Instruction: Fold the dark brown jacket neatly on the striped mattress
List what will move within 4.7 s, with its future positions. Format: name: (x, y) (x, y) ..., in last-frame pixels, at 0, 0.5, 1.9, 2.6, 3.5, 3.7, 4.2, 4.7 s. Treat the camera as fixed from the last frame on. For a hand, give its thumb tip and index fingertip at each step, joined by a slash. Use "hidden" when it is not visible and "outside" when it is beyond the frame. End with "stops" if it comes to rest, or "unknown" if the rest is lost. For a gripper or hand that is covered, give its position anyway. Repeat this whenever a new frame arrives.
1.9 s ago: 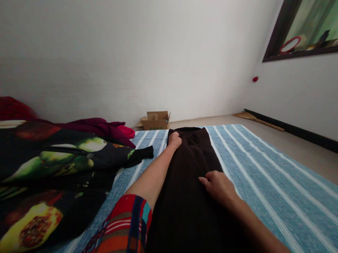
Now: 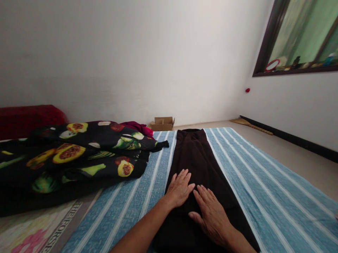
left hand: (193, 185)/(191, 174) (192, 195)/(190, 181) (175, 197)/(179, 188) (175, 197)/(179, 189) (184, 206)/(189, 197) (196, 220)/(198, 203) (197, 223)/(199, 204) (182, 246)/(189, 235)
right hand: (190, 216)/(193, 192) (191, 224)/(194, 199) outside/(192, 218) (211, 252)/(194, 227) outside/(205, 234) outside/(207, 236) outside/(210, 245) outside

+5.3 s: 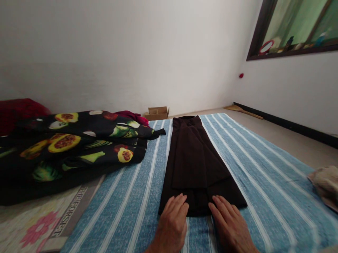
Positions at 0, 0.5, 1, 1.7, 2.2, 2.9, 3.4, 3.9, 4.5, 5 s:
left hand: (179, 218)/(191, 206) (182, 217)/(193, 205) (185, 214)/(194, 200) (181, 200)/(190, 186) (181, 197)/(190, 184) (180, 197)/(188, 184) (179, 201)/(188, 186) (179, 204)/(188, 188) stops
right hand: (223, 217)/(209, 206) (215, 215)/(204, 203) (217, 208)/(206, 197) (219, 202)/(209, 188) (218, 198)/(209, 184) (218, 196)/(210, 190) (218, 197)/(209, 191) (218, 201)/(208, 192) stops

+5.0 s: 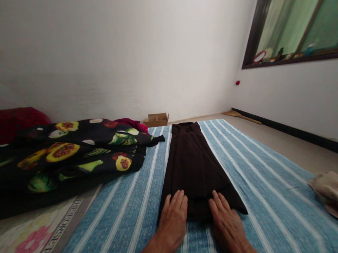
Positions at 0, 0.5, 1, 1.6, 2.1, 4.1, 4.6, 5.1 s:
dark brown jacket: (194, 168) (194, 168) (194, 168) (194, 168) (194, 168) hidden (191, 160) (190, 159)

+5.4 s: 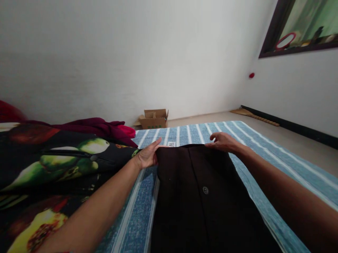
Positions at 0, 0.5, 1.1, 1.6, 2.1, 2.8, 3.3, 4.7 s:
dark brown jacket: (203, 200) (203, 198) (204, 198) (202, 193) (201, 196) (208, 197) (209, 199) (202, 201)
left hand: (164, 140)/(172, 149) (173, 171)/(175, 170) (171, 171)/(173, 165) (170, 161)/(173, 157) (169, 166)/(173, 166) (173, 211)/(174, 192) outside/(178, 219) (145, 234)/(151, 229)
right hand: (207, 146)/(211, 143) (222, 164)/(222, 169) (224, 167)/(220, 156) (218, 156)/(219, 151) (219, 157)/(219, 152) (238, 181)/(231, 171) (244, 203)/(238, 184) unknown

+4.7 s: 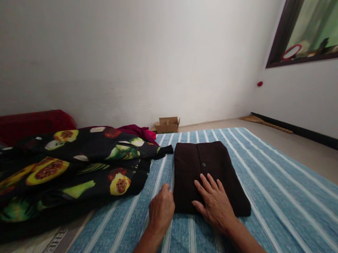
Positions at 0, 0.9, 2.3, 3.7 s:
left hand: (169, 189)/(172, 190) (208, 171)/(207, 165) unknown

